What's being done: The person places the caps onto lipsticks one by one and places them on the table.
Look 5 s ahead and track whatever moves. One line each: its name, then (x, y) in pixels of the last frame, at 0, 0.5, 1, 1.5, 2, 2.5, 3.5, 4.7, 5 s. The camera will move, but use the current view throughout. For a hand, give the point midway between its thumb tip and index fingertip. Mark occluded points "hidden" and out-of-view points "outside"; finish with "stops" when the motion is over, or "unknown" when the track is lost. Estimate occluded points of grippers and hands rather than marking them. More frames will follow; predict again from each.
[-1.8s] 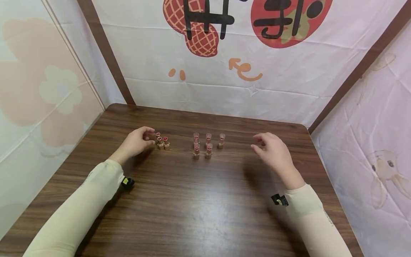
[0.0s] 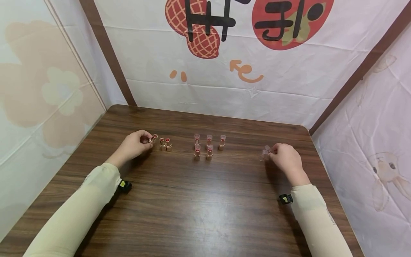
gold lipstick tube: (153, 139) (150, 135) (155, 132) (165, 132) (176, 132) (188, 137) (202, 143) (206, 145) (209, 143)
clear lipstick cap: (272, 152) (273, 151) (277, 142) (264, 137) (252, 138) (238, 140) (216, 143) (211, 143) (215, 140)
left hand: (144, 141) (139, 138) (145, 134) (155, 134) (164, 134) (175, 138) (189, 145) (192, 150) (187, 149)
right hand: (262, 152) (268, 151) (273, 141) (261, 137) (249, 140) (235, 140) (212, 144) (208, 142) (211, 139)

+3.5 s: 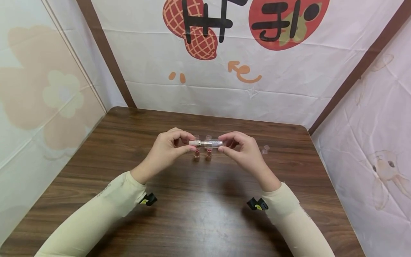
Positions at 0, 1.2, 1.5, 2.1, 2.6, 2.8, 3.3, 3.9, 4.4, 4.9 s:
gold lipstick tube: (200, 143) (204, 145) (207, 144) (219, 144) (221, 149) (221, 151) stops
clear lipstick cap: (214, 143) (209, 143) (213, 140) (221, 140) (222, 144) (222, 146) stops
left hand: (188, 145) (191, 150) (186, 149) (175, 153) (173, 158) (173, 160) (171, 158) (167, 154) (163, 151) (155, 141)
right hand: (211, 144) (206, 142) (209, 139) (214, 138) (213, 143) (213, 145) (213, 149) (213, 150) (216, 146) (231, 144)

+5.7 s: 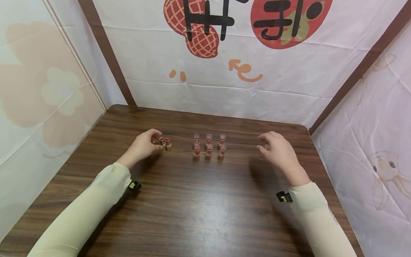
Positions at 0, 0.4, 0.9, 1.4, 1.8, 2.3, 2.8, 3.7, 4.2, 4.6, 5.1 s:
gold lipstick tube: (162, 142) (162, 143) (162, 143) (155, 140) (156, 138) (162, 136) (176, 137) (191, 144) (195, 146) (198, 147) (200, 147)
clear lipstick cap: (264, 152) (264, 152) (263, 153) (263, 153) (264, 152) (260, 144) (245, 137) (219, 141) (213, 144) (209, 147) (209, 148)
left hand: (154, 140) (155, 145) (155, 146) (150, 143) (150, 141) (156, 140) (167, 141) (182, 146) (186, 148) (188, 149) (190, 148)
right hand: (249, 143) (254, 144) (255, 151) (255, 154) (260, 153) (256, 143) (244, 137) (219, 140) (213, 143) (209, 148) (209, 148)

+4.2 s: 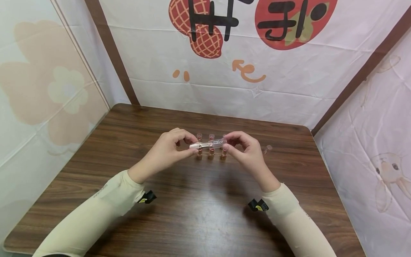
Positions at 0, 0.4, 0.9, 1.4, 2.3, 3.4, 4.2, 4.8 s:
gold lipstick tube: (200, 145) (203, 146) (205, 146) (205, 147) (203, 152) (205, 163) (204, 166) (203, 166)
clear lipstick cap: (217, 143) (213, 147) (213, 147) (212, 148) (208, 148) (206, 157) (204, 160) (204, 161)
left hand: (189, 148) (192, 148) (193, 147) (194, 148) (179, 144) (162, 135) (163, 144) (164, 146)
right hand: (216, 143) (212, 147) (212, 148) (210, 149) (202, 143) (196, 157) (195, 162) (193, 162)

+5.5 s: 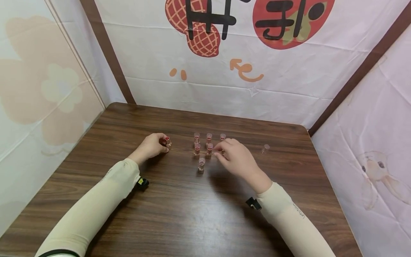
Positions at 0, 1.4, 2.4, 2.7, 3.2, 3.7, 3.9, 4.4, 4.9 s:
gold lipstick tube: (168, 142) (177, 143) (183, 139) (186, 138) (189, 141) (195, 144) (197, 146) (201, 148) (206, 149)
clear lipstick cap: (265, 148) (265, 148) (263, 145) (252, 139) (243, 143) (230, 144) (226, 145) (218, 148) (215, 150)
left hand: (160, 146) (168, 145) (172, 142) (174, 141) (176, 144) (182, 145) (184, 146) (187, 149) (192, 151)
right hand: (207, 152) (251, 143) (253, 144) (247, 139) (239, 141) (227, 144) (223, 144) (216, 147) (212, 149)

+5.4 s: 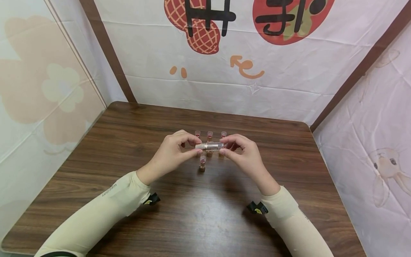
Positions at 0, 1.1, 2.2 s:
gold lipstick tube: (206, 146) (214, 148) (217, 164)
clear lipstick cap: (215, 146) (217, 143) (218, 158)
left hand: (194, 148) (191, 150) (186, 158)
right hand: (212, 146) (210, 142) (209, 157)

